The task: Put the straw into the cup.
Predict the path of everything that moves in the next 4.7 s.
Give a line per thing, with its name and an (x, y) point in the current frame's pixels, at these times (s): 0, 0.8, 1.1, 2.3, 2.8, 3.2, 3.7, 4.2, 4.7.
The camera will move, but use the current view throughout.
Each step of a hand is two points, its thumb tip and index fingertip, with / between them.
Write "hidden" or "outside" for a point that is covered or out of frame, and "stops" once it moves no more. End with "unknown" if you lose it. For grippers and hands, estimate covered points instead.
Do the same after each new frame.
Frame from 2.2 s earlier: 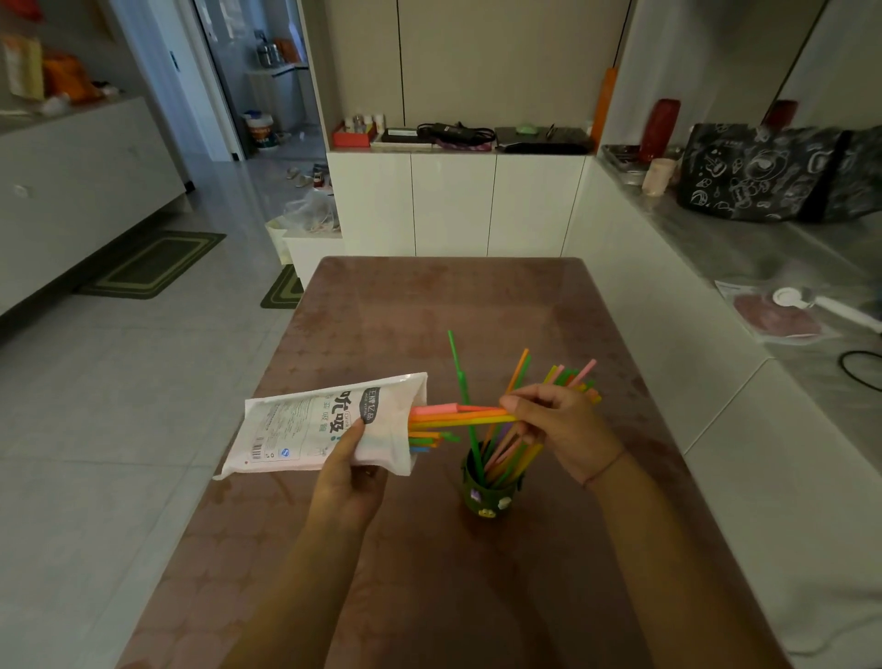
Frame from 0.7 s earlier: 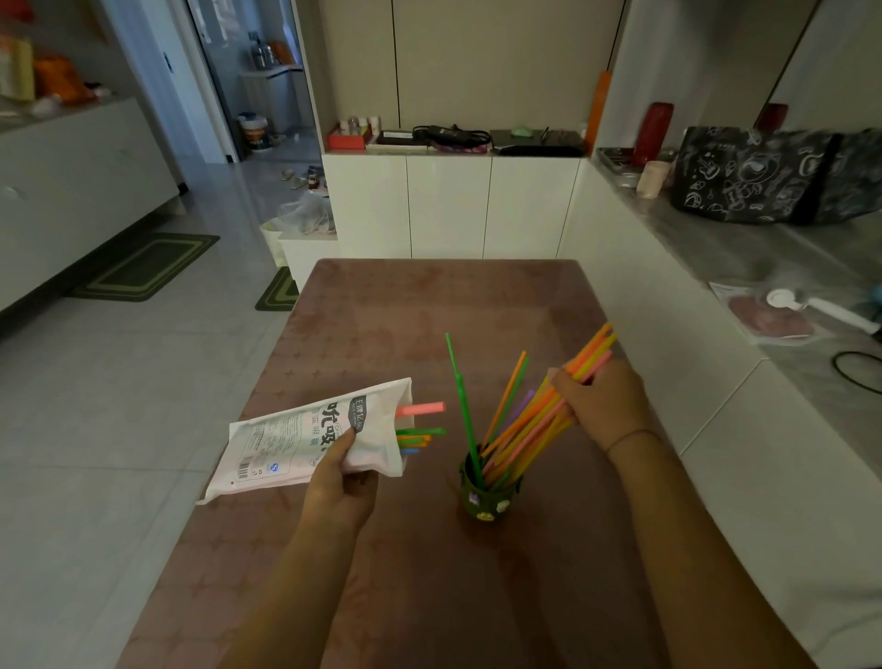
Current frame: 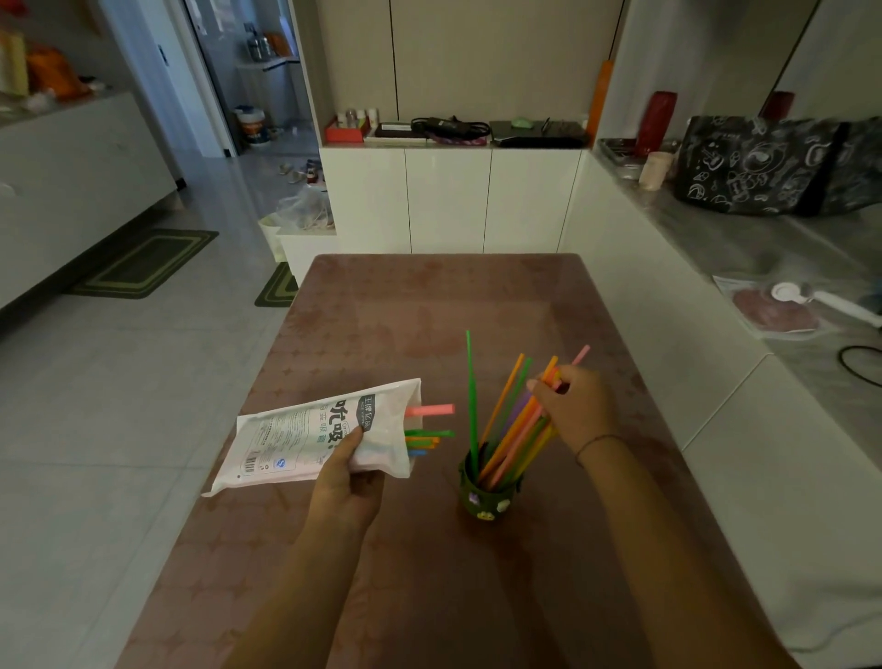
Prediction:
white plastic straw wrapper: (320, 437) (326, 432) (336, 421) (321, 428) (346, 430) (306, 437) (308, 440) (321, 442) (332, 434)
bunch of green, pink and orange straws: hidden hidden hidden (468, 416) (480, 409) (511, 399) (540, 424) (526, 434) hidden
bunch of green, orange and blue straws: hidden hidden hidden hidden hidden (420, 444) (423, 447) (437, 454) (446, 449)
left hand: (368, 427)/(356, 420) (374, 423)/(362, 417) (383, 417)/(368, 402) (364, 422)/(352, 413) (392, 429)/(380, 421) (353, 427)/(342, 422) (356, 432)/(344, 428) (369, 436)/(358, 430) (377, 428)/(364, 421)
right hand: (529, 384)/(546, 401) (532, 386)/(535, 373) (506, 376)/(503, 369) (514, 403)/(511, 406) (478, 397)/(476, 396) (539, 378)/(537, 387) (540, 396)/(556, 421) (534, 398)/(545, 400) (535, 394)/(549, 377)

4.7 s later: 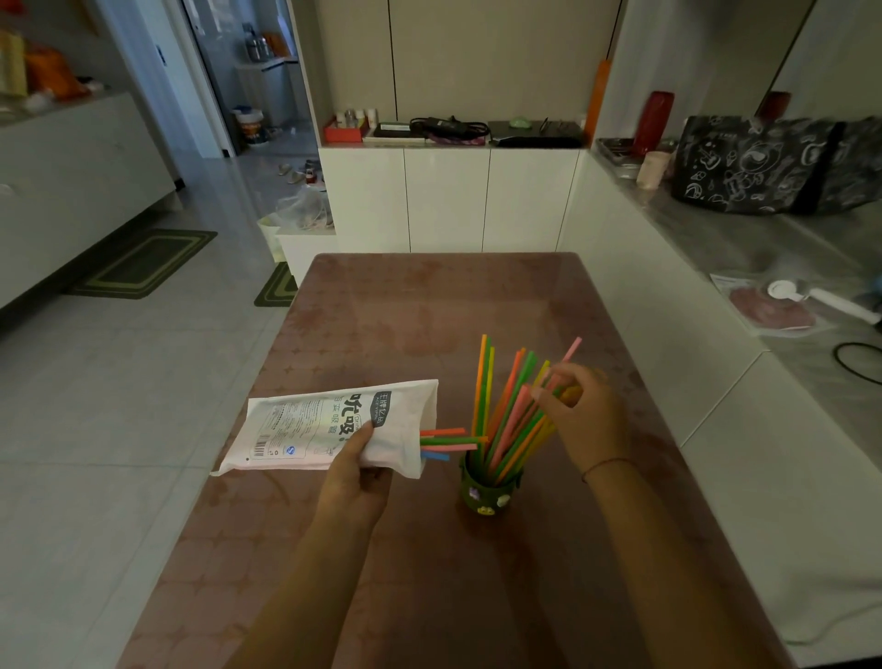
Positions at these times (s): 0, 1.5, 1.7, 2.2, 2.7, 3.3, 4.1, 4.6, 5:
white plastic straw wrapper: (333, 429) (316, 428) (329, 429) (296, 440) (312, 436) (321, 431) (323, 436) (330, 435) (331, 430)
bunch of green, orange and blue straws: (446, 444) (471, 413) (491, 418) (546, 399) (543, 409) (529, 427) hidden hidden hidden
left hand: (378, 423)/(365, 416) (367, 421)/(353, 415) (379, 426)/(365, 416) (346, 427)/(333, 422) (362, 424)/(348, 419) (370, 422)/(358, 415) (372, 427)/(358, 418) stops
right hand: (534, 389)/(548, 372) (494, 399)/(495, 395) (470, 410)/(465, 403) (563, 370)/(558, 372) (537, 389)/(548, 394) (544, 379)/(546, 376) (576, 355)/(569, 332) (552, 374)/(559, 346) (526, 372)/(528, 345)

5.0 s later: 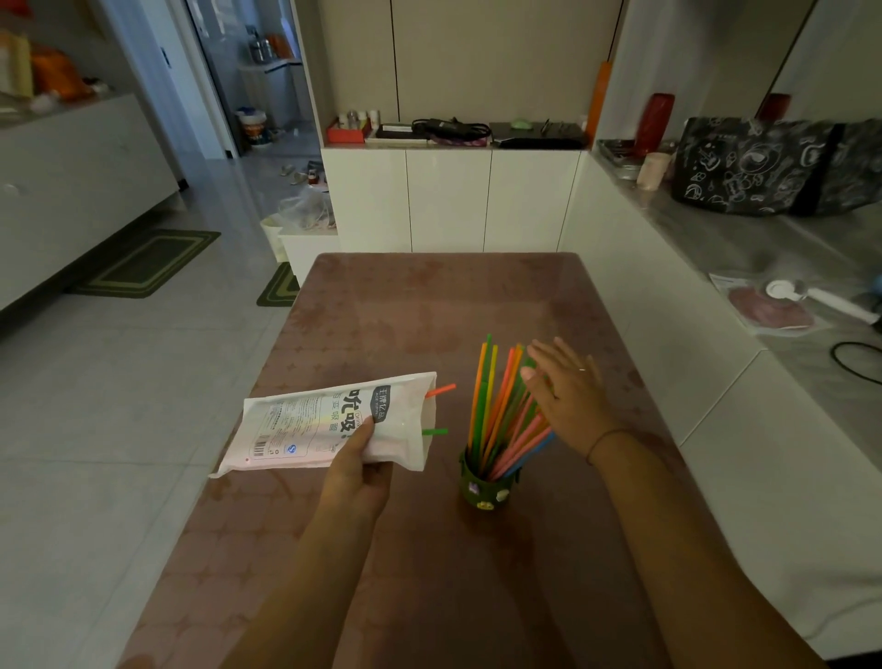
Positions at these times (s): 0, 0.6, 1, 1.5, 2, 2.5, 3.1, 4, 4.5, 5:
white plastic straw wrapper: (333, 423) (316, 359) (311, 368) (308, 402) (334, 410) (344, 412) (316, 420) (332, 416) stops
bunch of yellow, green, red and blue straws: hidden hidden hidden (443, 409) (473, 404) (506, 392) (586, 361) (529, 396) (512, 396) (512, 396)
left hand: (379, 418)/(366, 409) (398, 384)/(375, 362) (385, 386)/(363, 367) (356, 394)/(338, 381) (377, 403)/(359, 394) (389, 406)/(374, 397) (363, 412)/(349, 406) (376, 409)/(360, 400) stops
right hand: (526, 368)/(528, 341) (480, 381)/(460, 370) (463, 399)/(443, 397) (471, 404)/(464, 404) (468, 395)/(459, 390) (466, 389)/(458, 392) (568, 356)/(566, 373) (541, 371)/(545, 363) (535, 317)/(537, 297) (500, 320)/(501, 306)

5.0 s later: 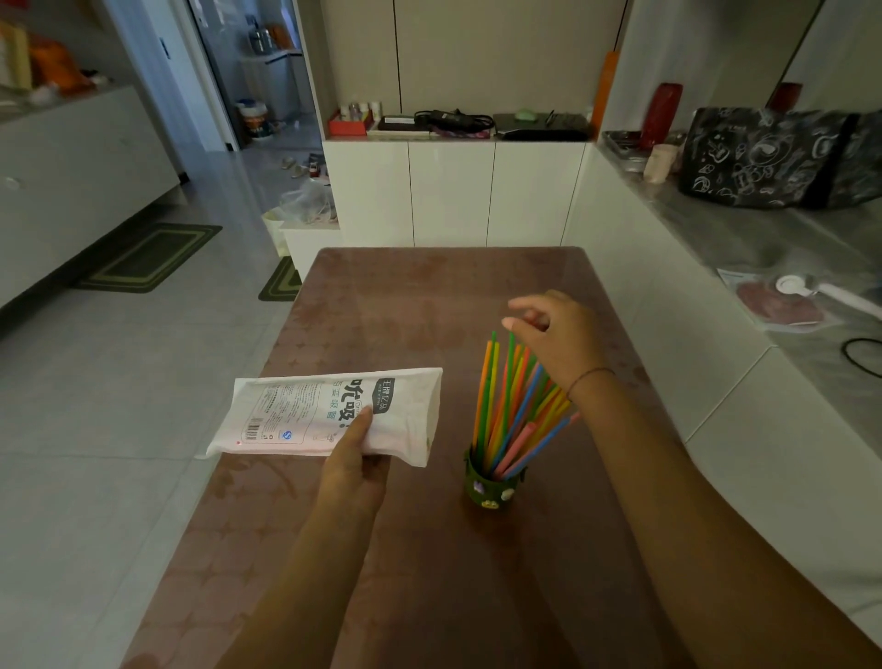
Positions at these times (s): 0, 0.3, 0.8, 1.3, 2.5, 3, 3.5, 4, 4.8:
white plastic straw wrapper: (332, 415) (334, 416) (341, 408) (311, 338) (316, 391) (321, 392) (315, 412) (312, 413) (328, 403)
bunch of purple and pink straws: hidden hidden hidden hidden (464, 380) (513, 363) (585, 360) (526, 413) (522, 425)
left hand: (378, 408)/(362, 399) (380, 408)/(364, 398) (383, 401)/(368, 392) (399, 364)/(374, 344) (364, 386)/(347, 374) (371, 389)/(355, 382) (367, 403)/(349, 396) (364, 404)/(347, 398) (377, 397)/(360, 391)
right hand: (506, 318)/(507, 303) (515, 348)/(512, 348) (530, 343)/(524, 337) (454, 391)/(432, 387) (489, 360)/(486, 362) (515, 348)/(503, 346) (586, 337)/(579, 336) (557, 346)/(558, 338) (547, 358)/(545, 352)

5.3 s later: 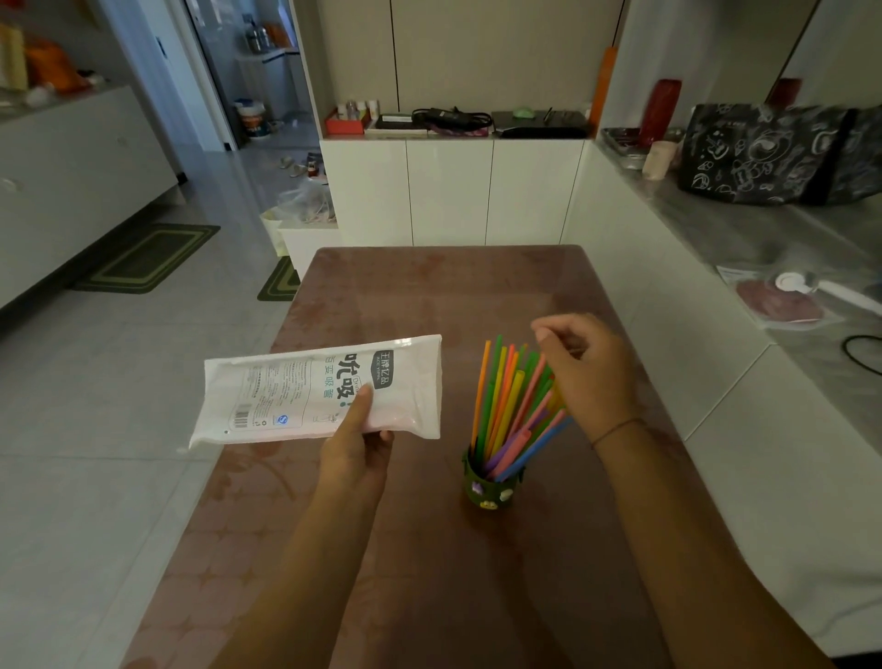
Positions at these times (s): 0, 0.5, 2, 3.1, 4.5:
white plastic straw wrapper: (321, 393) (325, 321) (306, 341) (309, 361) (356, 405)
pink straws: hidden hidden hidden (452, 397) (532, 399)
left hand: (373, 388)/(355, 380) (425, 382)/(411, 364) (414, 390)/(398, 380) (353, 372)/(355, 371) (379, 409)/(368, 400)
right hand: (539, 329)/(530, 323) (456, 370)/(419, 365) (490, 375)/(460, 375) (452, 394)/(458, 389) (542, 367)/(544, 360)

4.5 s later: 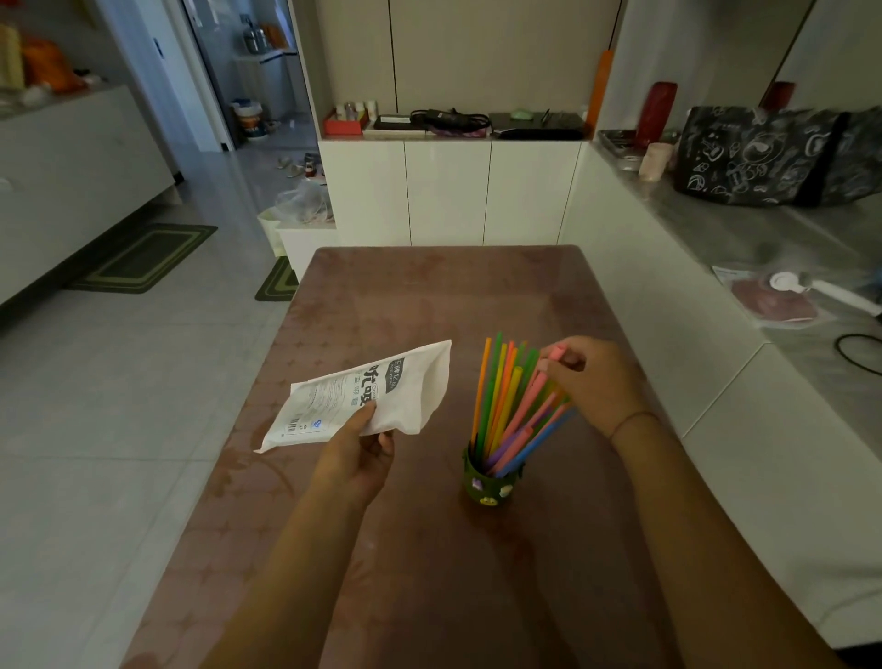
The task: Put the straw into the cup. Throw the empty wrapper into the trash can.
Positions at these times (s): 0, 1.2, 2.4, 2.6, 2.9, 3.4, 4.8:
white plastic straw wrapper: (358, 401) (434, 391) (392, 377) (385, 393) (380, 400) (379, 476) outside
pink straws: (532, 395) (530, 374) (530, 374) (530, 374) (530, 374) (530, 374) hidden
left hand: (381, 405)/(370, 396) (404, 413)/(421, 416) (365, 401)/(375, 406) (352, 400)/(356, 405) (344, 412)/(343, 411) (333, 458)/(359, 457) outside
right hand: (542, 363)/(544, 357) (452, 371)/(440, 361) (419, 377)/(411, 371) (422, 373)/(407, 371) (419, 380)/(402, 375) (397, 380)/(371, 374) outside

